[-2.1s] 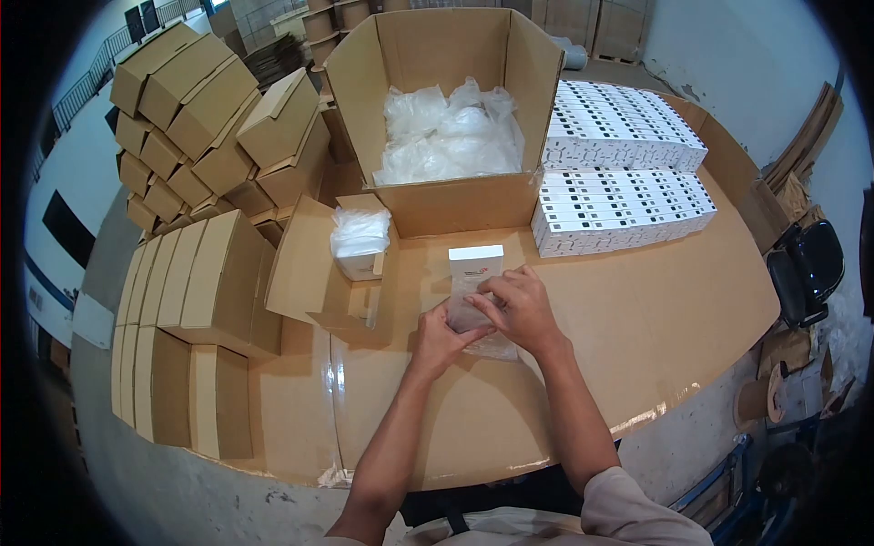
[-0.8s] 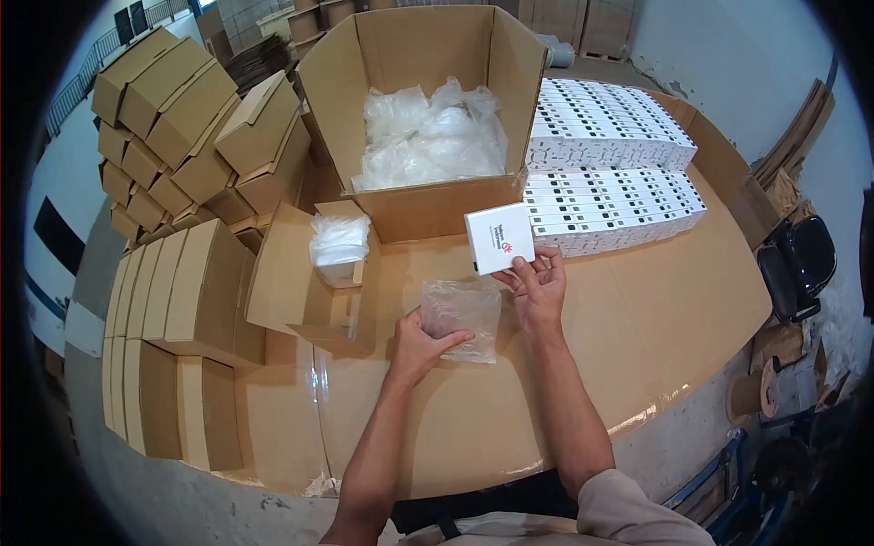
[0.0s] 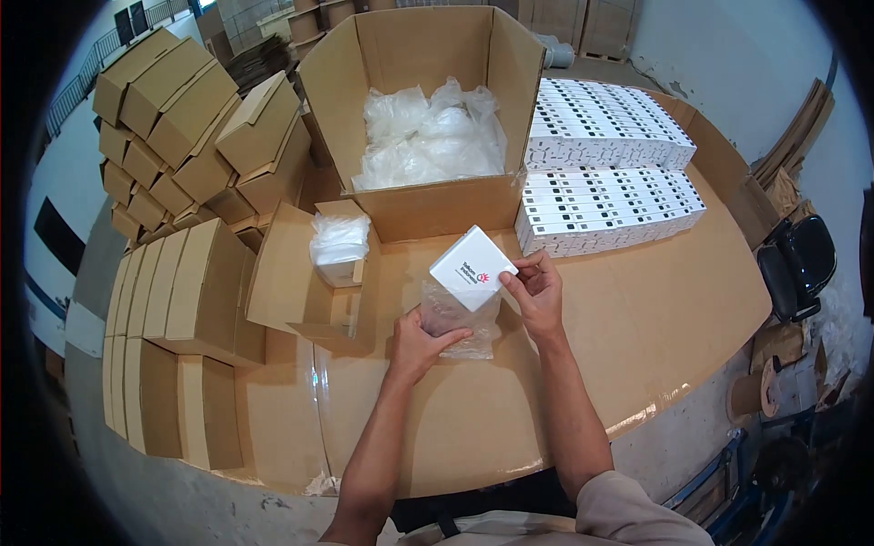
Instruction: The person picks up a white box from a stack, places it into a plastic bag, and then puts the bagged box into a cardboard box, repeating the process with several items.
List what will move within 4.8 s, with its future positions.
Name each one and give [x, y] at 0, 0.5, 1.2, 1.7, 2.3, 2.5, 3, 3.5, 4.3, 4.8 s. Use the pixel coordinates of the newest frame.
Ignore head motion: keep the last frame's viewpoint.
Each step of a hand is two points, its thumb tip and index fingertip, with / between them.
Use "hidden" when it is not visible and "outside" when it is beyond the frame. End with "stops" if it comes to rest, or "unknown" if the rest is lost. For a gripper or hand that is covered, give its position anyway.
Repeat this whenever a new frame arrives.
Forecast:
small white box with red logo: [474, 269] [472, 284] [463, 291] [454, 289] [453, 312] [456, 319] [452, 318] [452, 311] stops
clear plastic bag: [460, 321] [460, 321] [456, 321] [454, 318] [456, 317] [456, 317] [452, 315] [452, 307] stops
left hand: [469, 333]/[451, 314] [469, 335]/[451, 312] [445, 304]/[445, 300] [433, 298]/[439, 298] [434, 298]/[441, 301] [432, 297]/[442, 302] [420, 296]/[431, 294] [421, 292]/[432, 289] [435, 300]/[431, 304] [431, 293]/[420, 302]
right hand: [502, 274]/[514, 267] [499, 281]/[508, 269] [488, 281]/[491, 267] [470, 308]/[472, 263] [474, 298]/[472, 287] [474, 296]/[473, 293] [465, 296]/[463, 290] [461, 311]/[456, 293] [467, 303]/[462, 299] [468, 292]/[476, 297]

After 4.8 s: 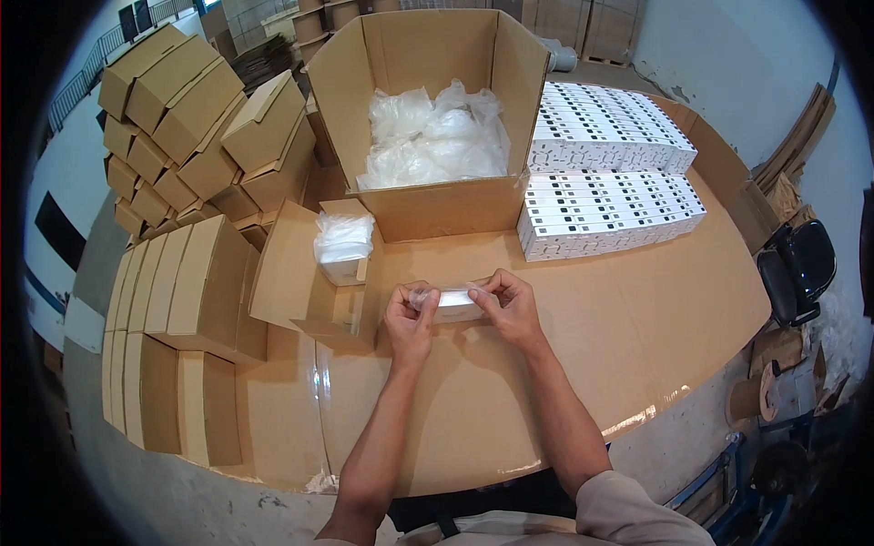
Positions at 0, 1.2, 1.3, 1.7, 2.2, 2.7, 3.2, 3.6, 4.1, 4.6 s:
small white box with red logo: [457, 304] [459, 306] [459, 306] [464, 297] [464, 301] [464, 305] [463, 306] [462, 308] [437, 281] [326, 264]
clear plastic bag: [453, 303] [453, 305] [454, 305] [459, 295] [460, 300] [461, 305] [461, 306] [460, 308] [430, 281] [320, 265]
left hand: [434, 292]/[423, 301] [436, 291]/[423, 289] [436, 294]/[421, 288] [435, 302]/[418, 290] [460, 311]/[457, 293] [456, 312]/[446, 295] [454, 308]/[440, 288] [449, 319]/[432, 293] [430, 384]/[400, 348] [422, 394]/[399, 360]
right hand: [471, 291]/[479, 296] [473, 310]/[466, 294] [473, 310]/[467, 296] [480, 299]/[479, 284] [478, 305]/[476, 290] [483, 311]/[477, 294] [482, 309]/[473, 295] [483, 313]/[473, 295] [464, 287]/[462, 268] [352, 265]/[349, 255]

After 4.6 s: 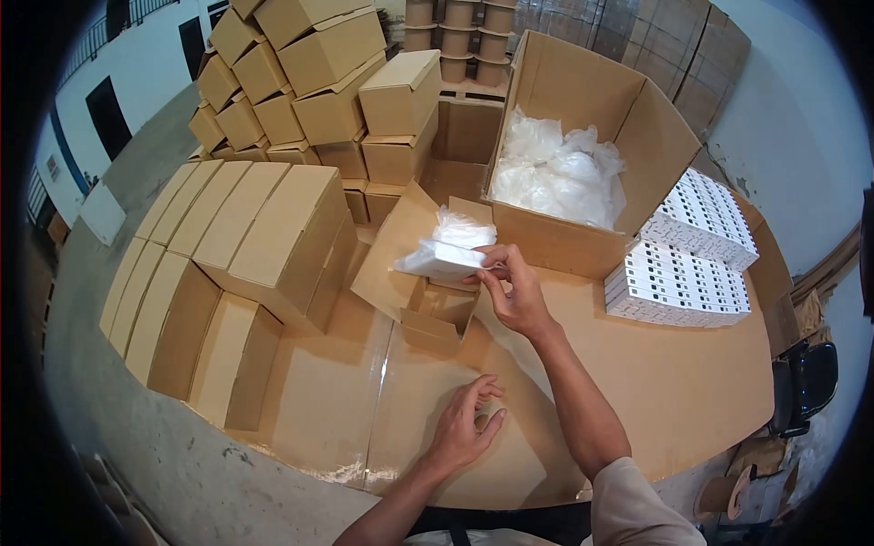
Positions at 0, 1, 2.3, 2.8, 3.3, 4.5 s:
left hand: [502, 413]/[491, 376] [503, 412]/[496, 380] [528, 391]/[530, 363] [557, 324]/[555, 302] stops
right hand: [482, 273]/[484, 263] [483, 276]/[481, 263] [553, 339]/[547, 321] [659, 270]/[662, 255] [649, 241]/[657, 213] [666, 248]/[670, 232]

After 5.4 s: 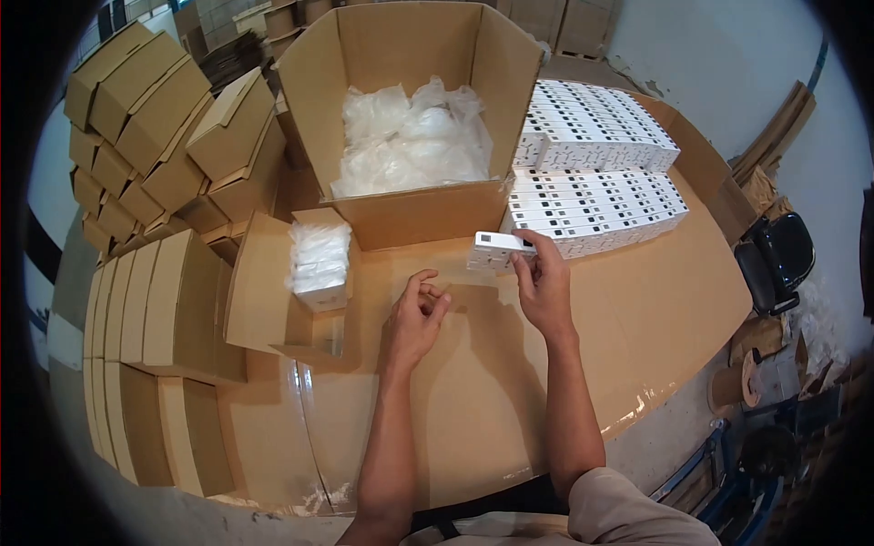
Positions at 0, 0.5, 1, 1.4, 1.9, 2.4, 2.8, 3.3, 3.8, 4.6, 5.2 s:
small white box with red logo: [501, 251] [457, 273] [448, 276] stops
clear plastic bag: hidden hidden hidden hidden hidden hidden hidden [408, 141] [397, 117] [403, 188] [466, 308]
left hand: [446, 299]/[434, 278] [426, 279]/[426, 265] [427, 289]/[416, 270] [425, 294]/[413, 272] [404, 287]/[383, 258] [418, 150]/[410, 136] [401, 180]/[395, 174] [400, 138]/[399, 111] [377, 108]/[372, 128] [395, 219]/[367, 204] [459, 322]/[444, 303]
right hand: [516, 255]/[518, 235] [480, 284]/[477, 269] [468, 287]/[479, 274] [468, 289]/[478, 275] [485, 293]/[485, 269] [482, 288]/[483, 267] [479, 290]/[480, 269] [479, 291]/[479, 271] [479, 291]/[480, 273] [490, 295]/[494, 278] [483, 298]/[476, 297]

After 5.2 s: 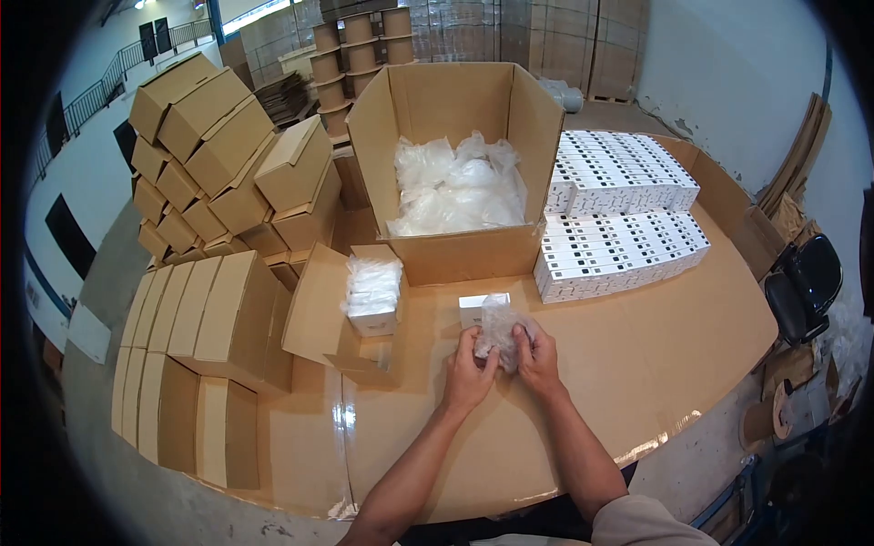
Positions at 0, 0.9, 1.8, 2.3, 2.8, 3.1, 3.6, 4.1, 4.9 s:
clear plastic bag: [501, 336] [508, 337] [491, 342] [487, 352] [485, 351] [491, 340] [484, 343] [490, 349] [484, 350]
left hand: [495, 347]/[482, 331] [494, 339]/[483, 327] [484, 332]/[474, 330] [480, 340]/[467, 333] [467, 332]/[455, 340] [478, 332]/[477, 343] [481, 328]/[474, 327] [502, 353]/[490, 344] [496, 360]/[477, 350]
right hand: [516, 326]/[510, 326] [535, 320]/[534, 329] [522, 320]/[519, 333] [512, 325]/[513, 337] [511, 331]/[514, 343] [517, 322]/[520, 335] [513, 325]/[512, 335] [509, 336]/[511, 333] [490, 345]/[493, 338]

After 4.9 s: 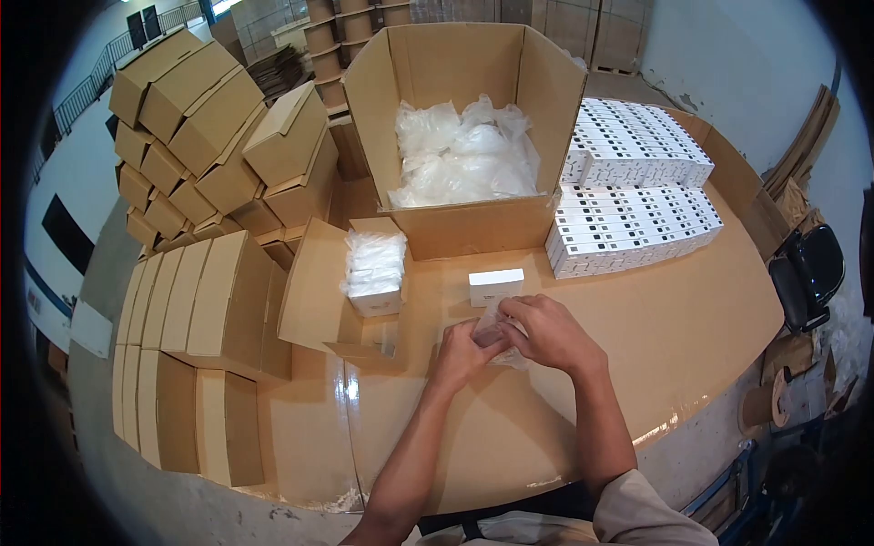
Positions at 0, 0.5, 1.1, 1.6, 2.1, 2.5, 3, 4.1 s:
small white box with red logo: [496, 287] [496, 287] [507, 276] [535, 253] [505, 274] [513, 283] [510, 294] [486, 289]
clear plastic bag: [497, 332] [492, 317] [492, 320] [495, 322] [494, 323] [494, 325] [497, 327] [478, 322]
left hand: [509, 342]/[488, 331] [502, 336]/[489, 326] [499, 339]/[487, 324] [500, 340]/[487, 327] [503, 341]/[487, 322] [502, 342]/[488, 323] [501, 343]/[487, 325] [468, 305]/[465, 303]
right hand: [504, 327]/[507, 320] [540, 273]/[536, 263] [519, 288]/[523, 266] [546, 270]/[562, 265] [531, 281]/[542, 272] [539, 277]/[548, 268] [536, 278]/[542, 270] [499, 309]/[511, 270]

